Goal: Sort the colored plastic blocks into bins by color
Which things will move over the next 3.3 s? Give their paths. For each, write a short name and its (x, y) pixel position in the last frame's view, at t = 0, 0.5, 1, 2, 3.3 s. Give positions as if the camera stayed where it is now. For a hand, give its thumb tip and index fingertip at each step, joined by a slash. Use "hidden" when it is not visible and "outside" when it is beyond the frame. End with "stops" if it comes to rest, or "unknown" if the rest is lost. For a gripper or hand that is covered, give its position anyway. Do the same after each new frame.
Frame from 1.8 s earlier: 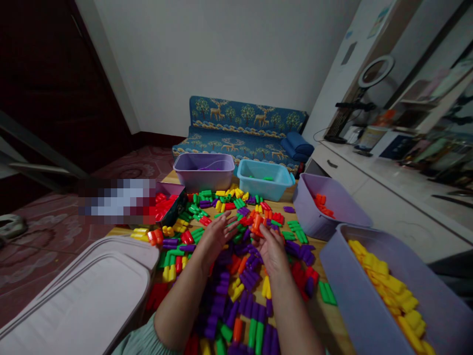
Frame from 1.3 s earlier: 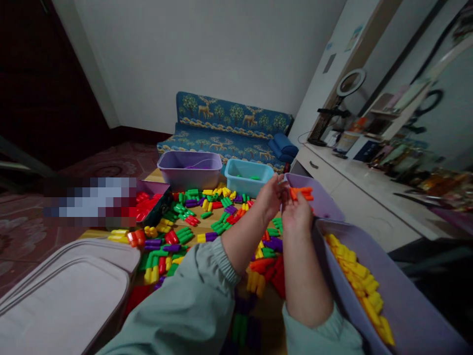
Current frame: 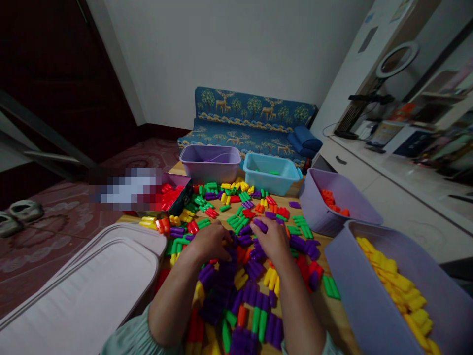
purple plastic blocks: (259, 227) (242, 237) (241, 237) (242, 222) hidden
left hand: (227, 258)/(232, 247) (228, 258)/(236, 254) (232, 264)/(239, 251) (235, 211)/(241, 213) (234, 226)/(236, 221)
right hand: (252, 226)/(251, 222) (249, 245)/(238, 226) (250, 243)/(239, 229) unknown

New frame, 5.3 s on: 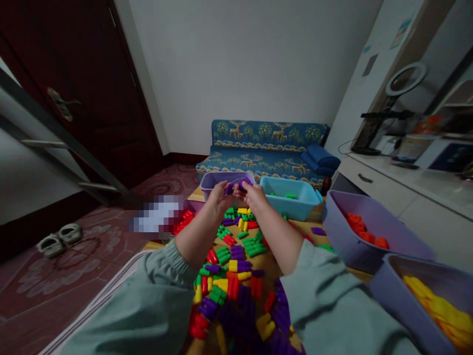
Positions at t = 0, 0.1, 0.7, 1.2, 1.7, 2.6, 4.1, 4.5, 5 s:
green plastic blocks: hidden hidden (254, 244) (260, 247) (267, 251) (258, 260) (238, 249) (253, 248) (264, 258)
left hand: (228, 183)/(231, 180) (224, 172)/(227, 172) (247, 207)/(248, 205) (265, 256)/(262, 234) (273, 254)/(268, 238) (240, 249)/(246, 243) (249, 252)/(240, 240) (255, 253)/(251, 237) (272, 269)/(270, 250)
right hand: (241, 183)/(242, 184) (239, 174)/(239, 175) (259, 209)/(258, 209) (276, 254)/(273, 251) (275, 257)/(271, 253) (266, 268)/(261, 254) (258, 249)/(256, 237) (260, 250)/(264, 247) (267, 251)/(267, 256)

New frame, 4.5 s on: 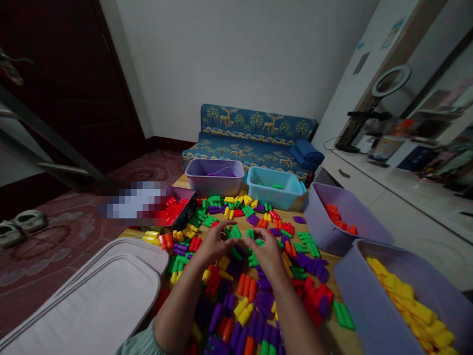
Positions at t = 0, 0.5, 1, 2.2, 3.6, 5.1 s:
green plastic blocks: (238, 235) (248, 244) (249, 238) (248, 237) (269, 185) (269, 185)
yellow plastic blocks: hidden hidden (244, 200) (244, 200) (244, 200) (246, 233)
left hand: (239, 240)/(237, 224) (255, 254)/(254, 237) (249, 238)/(245, 233) (247, 240)/(242, 231) (228, 206)/(221, 196) (235, 238)/(239, 228)
right hand: (244, 237)/(248, 234) (251, 237)/(251, 242) (263, 234)/(264, 229) (252, 240)/(254, 235) (249, 209)/(250, 198) (252, 237)/(250, 233)

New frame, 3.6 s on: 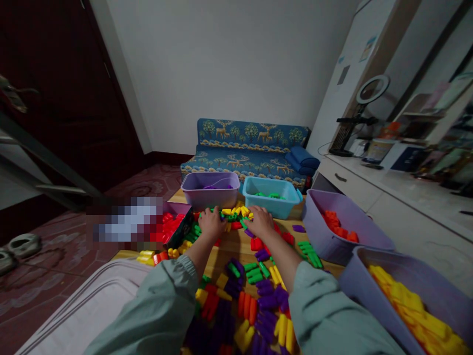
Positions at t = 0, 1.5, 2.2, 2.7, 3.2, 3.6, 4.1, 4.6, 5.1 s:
yellow plastic blocks: (241, 211) (243, 247) (238, 243) (240, 247) (234, 257) (238, 254) (238, 257) (239, 254) (241, 251)
left hand: (225, 219)/(217, 209) (233, 253)/(236, 242) (229, 274)/(230, 257) (232, 253)/(232, 245) (234, 245)/(239, 240) (235, 249)/(236, 239) (234, 244)/(239, 245) (232, 241)/(237, 247) (248, 251)/(244, 243)
right hand: (246, 221)/(246, 210) (250, 251)/(248, 247) (241, 246)/(239, 239) (245, 250)/(246, 248) (237, 267)/(238, 264) (252, 253)/(254, 245) (243, 259)/(244, 247) (245, 253)/(251, 255) (242, 253)/(242, 251)

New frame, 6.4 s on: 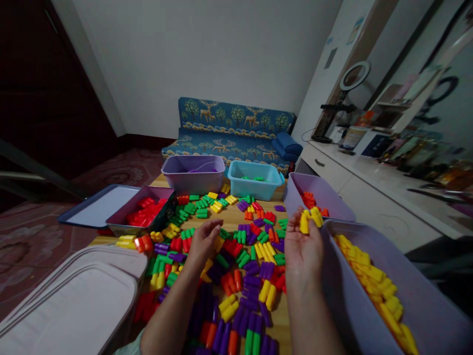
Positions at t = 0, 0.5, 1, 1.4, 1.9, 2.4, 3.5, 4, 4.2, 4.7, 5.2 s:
yellow plastic blocks: (310, 219) (280, 218) (345, 247) hidden hidden hidden hidden hidden hidden hidden hidden
red plastic block: hidden hidden (230, 248) (230, 248) (225, 246) (211, 235) (212, 234) (221, 235) (221, 233) (181, 215) (147, 211)
left hand: (223, 226)/(222, 222) (279, 224)/(278, 209) (350, 256)/(352, 225) (217, 244)/(221, 240) (219, 251)/(230, 236) (210, 221)/(218, 223) (217, 244)/(219, 219) (225, 237)/(225, 227) (228, 237)/(227, 225) (181, 213)/(182, 208) (167, 214)/(160, 201)
right hand: (308, 217)/(308, 213) (279, 219)/(275, 212) (339, 228)/(319, 217) (238, 236)/(236, 230) (230, 251)/(225, 238) (226, 232)/(223, 219) (228, 229)/(230, 231) (229, 228)/(234, 228) (229, 228)/(232, 229) (225, 232)/(226, 230) (223, 234)/(224, 233)

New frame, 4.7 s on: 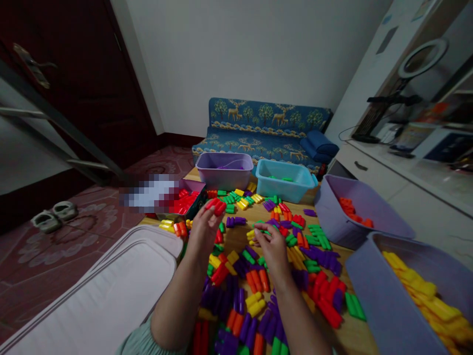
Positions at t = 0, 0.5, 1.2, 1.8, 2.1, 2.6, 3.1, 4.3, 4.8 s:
red plastic block: (216, 207) (188, 200) hidden hidden hidden hidden hidden hidden hidden
green plastic blocks: hidden hidden hidden (198, 233) (211, 233) (232, 233) (241, 234) (254, 225) (262, 223)
left hand: (215, 206)/(215, 201) (203, 205)/(197, 192) (224, 234)/(222, 223) (240, 235)/(246, 227) (210, 228)/(209, 218) (226, 239)/(232, 226) (239, 240)/(243, 229) (257, 236)/(252, 240) (250, 227)/(248, 217)
right hand: (255, 229)/(255, 227) (253, 230)/(253, 229) (254, 231)/(252, 230) (262, 233)/(259, 230) (258, 239)/(255, 231) (257, 247)/(247, 232) (259, 247)/(256, 235) (254, 229)/(255, 223) (269, 223)/(269, 220)

